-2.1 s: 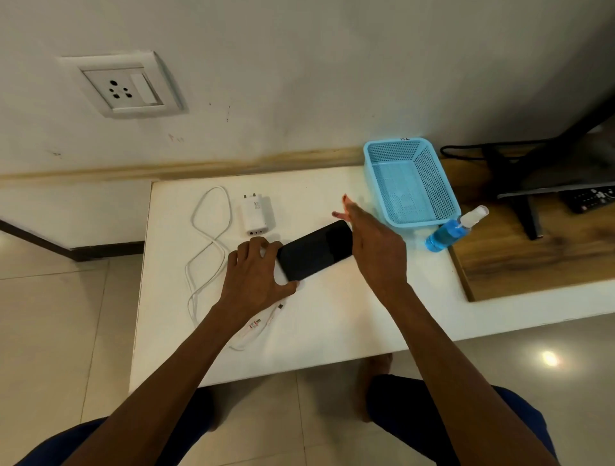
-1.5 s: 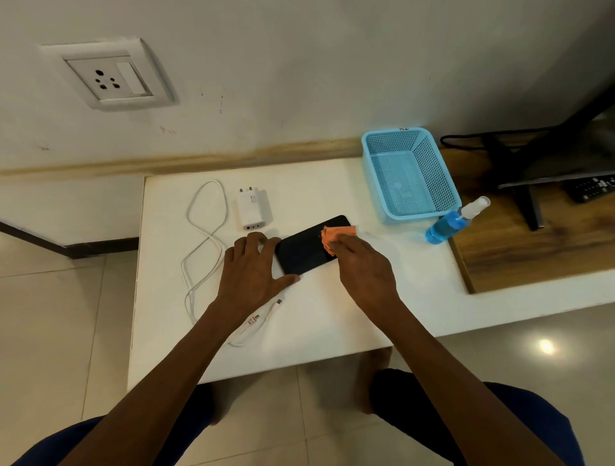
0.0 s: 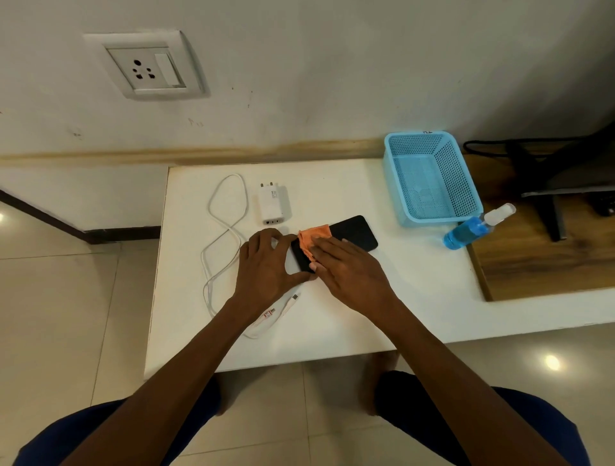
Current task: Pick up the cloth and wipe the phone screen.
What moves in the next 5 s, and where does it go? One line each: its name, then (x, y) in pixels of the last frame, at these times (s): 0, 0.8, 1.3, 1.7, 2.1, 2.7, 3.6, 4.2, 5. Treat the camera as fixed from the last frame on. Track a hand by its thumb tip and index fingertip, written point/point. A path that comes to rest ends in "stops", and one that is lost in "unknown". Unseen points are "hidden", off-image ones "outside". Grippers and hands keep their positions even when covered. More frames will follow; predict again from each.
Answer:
small orange cloth: (314, 240) (322, 244) (342, 230) (305, 239) (352, 223) (364, 251) (367, 239) (348, 215) (352, 216)
right hand: (316, 264)/(315, 245) (315, 277)/(324, 243) (332, 255)/(342, 223) (298, 270)/(306, 240) (343, 248)/(356, 218) (356, 285)/(363, 246) (356, 271)/(369, 235) (336, 241)/(346, 210) (343, 244)/(353, 212)

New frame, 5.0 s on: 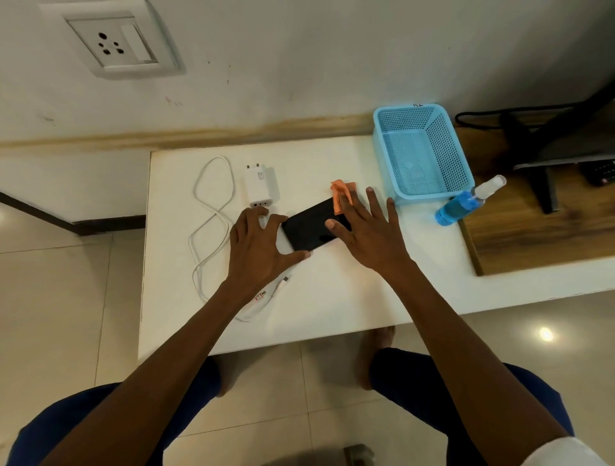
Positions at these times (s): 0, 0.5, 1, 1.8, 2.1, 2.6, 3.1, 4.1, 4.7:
black smartphone: (320, 222) (320, 222) (320, 222) (320, 222) (320, 222) (330, 223) (362, 245) (374, 245) (320, 236)
small orange cloth: (342, 195) (351, 216) (316, 233) (330, 212) (354, 206) (365, 218) (401, 251) (404, 245) (341, 226)
left hand: (309, 253)/(283, 218) (308, 254)/(285, 218) (308, 252)/(284, 217) (309, 253)/(285, 216) (309, 252)/(284, 217) (318, 256)/(286, 226) (353, 289)/(340, 267) (348, 252)/(337, 203) (305, 260)/(271, 228)
right hand: (333, 223)/(344, 191) (342, 249)/(350, 212) (311, 274)/(317, 234) (322, 244)/(329, 207) (342, 235)/(353, 203) (362, 244)/(367, 210) (398, 274)/(405, 244) (402, 268)/(407, 235) (339, 257)/(343, 223)

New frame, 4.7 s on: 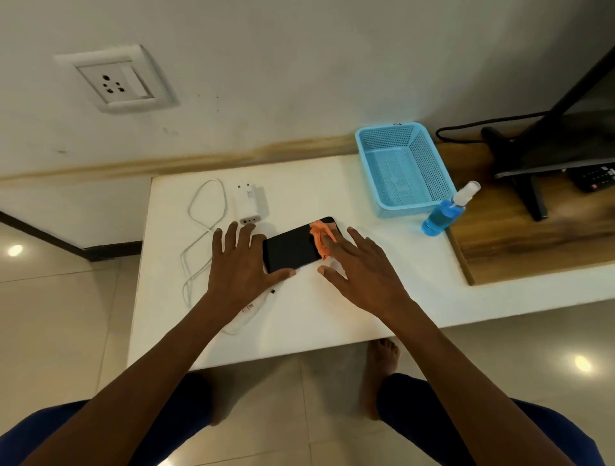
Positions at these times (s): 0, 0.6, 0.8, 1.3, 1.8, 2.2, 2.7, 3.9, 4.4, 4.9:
small orange cloth: (323, 237) (304, 233) (307, 228) (297, 229) (320, 223) (334, 247) (297, 259) (286, 235) (293, 246) (330, 238)
right hand: (322, 267)/(326, 234) (290, 270)/(304, 231) (295, 263)/(310, 223) (285, 266)/(298, 227) (308, 255)/(322, 221) (323, 286)/(336, 243) (291, 301)/(299, 256) (280, 268)/(287, 231) (286, 286)/(294, 246) (320, 273)/(333, 234)

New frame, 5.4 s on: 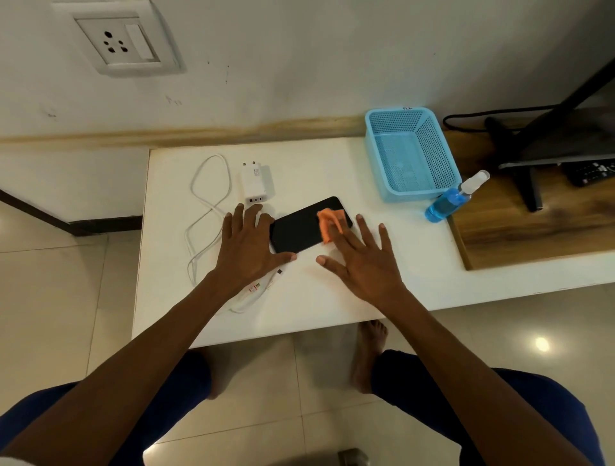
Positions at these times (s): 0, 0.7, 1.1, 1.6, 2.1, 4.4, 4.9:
small orange cloth: (332, 223) (351, 200) (332, 220) (341, 221) (343, 212) (403, 178) (394, 174)
left hand: (293, 254)/(269, 220) (311, 209)/(314, 199) (328, 200)/(326, 204) (339, 209)/(342, 203) (341, 213)/(337, 207) (329, 188)/(338, 183) (328, 192)/(338, 187)
right hand: (323, 259)/(331, 221) (373, 227)/(356, 193) (364, 244)/(340, 214) (362, 204)/(361, 186) (358, 202)/(354, 189) (429, 149)/(428, 150) (394, 166)/(410, 172)

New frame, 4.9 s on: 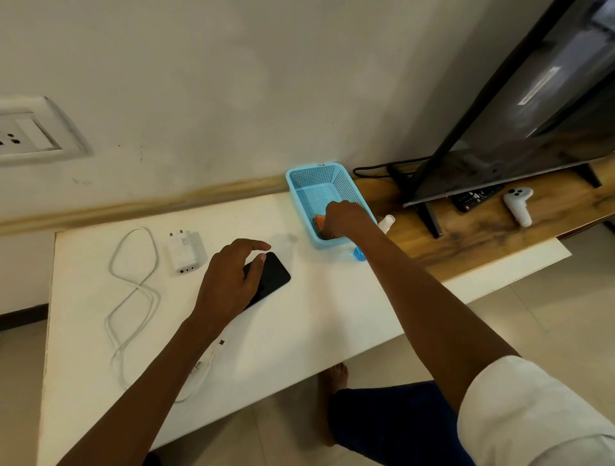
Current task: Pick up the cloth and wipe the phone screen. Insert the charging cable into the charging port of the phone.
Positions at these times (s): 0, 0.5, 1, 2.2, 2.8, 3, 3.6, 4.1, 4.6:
black smartphone: (262, 280) (262, 280) (262, 280) (237, 290) (236, 293) (236, 293) (236, 293) (242, 293) (238, 281)
white charging cable: (137, 287) (137, 287) (137, 287) (137, 287) (135, 291) (135, 290) (168, 303) (183, 295) (162, 309)
left hand: (258, 254)/(267, 248) (259, 257)/(268, 251) (251, 257)/(257, 251) (220, 361)/(202, 353) (182, 367)/(165, 362) (196, 370)/(181, 369) (206, 375)/(196, 377) (205, 314)/(203, 318) (181, 289)/(199, 290)
right hand: (318, 216)/(332, 220) (317, 229)/(330, 228) (301, 247)/(298, 239) (242, 307)/(261, 259) (216, 351)/(210, 345) (221, 339)/(217, 336) (257, 275)/(254, 280) (243, 328)/(269, 280) (240, 303)/(268, 264)

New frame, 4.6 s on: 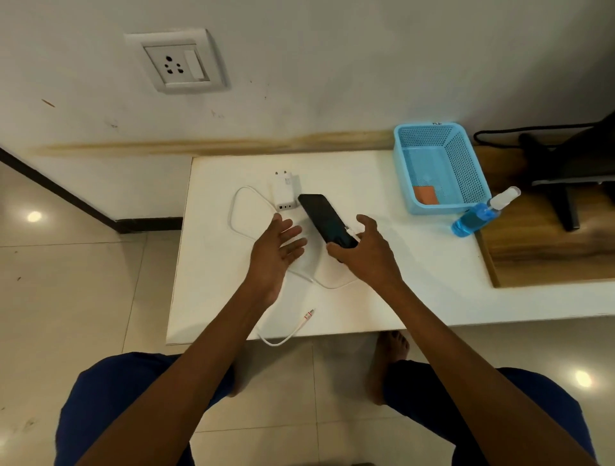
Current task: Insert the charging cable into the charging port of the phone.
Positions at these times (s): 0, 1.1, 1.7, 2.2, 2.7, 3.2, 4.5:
black smartphone: (329, 224) (197, 210) (195, 216) (198, 215) (195, 215) (189, 210) (195, 216)
white charging cable: (259, 236) (257, 267) (260, 270) (252, 270) (253, 270) stops
left hand: (280, 219)/(293, 225) (136, 196)/(204, 170) (138, 203)/(198, 177) (139, 210)/(196, 175) (137, 210)/(194, 176) (133, 204)/(193, 171) (143, 208)/(198, 178)
right hand: (326, 245)/(357, 217) (288, 234)/(287, 206) (307, 238)/(300, 227) (264, 233)/(263, 227) (261, 234)/(264, 228) (255, 234)/(259, 220) (252, 242)/(260, 230)

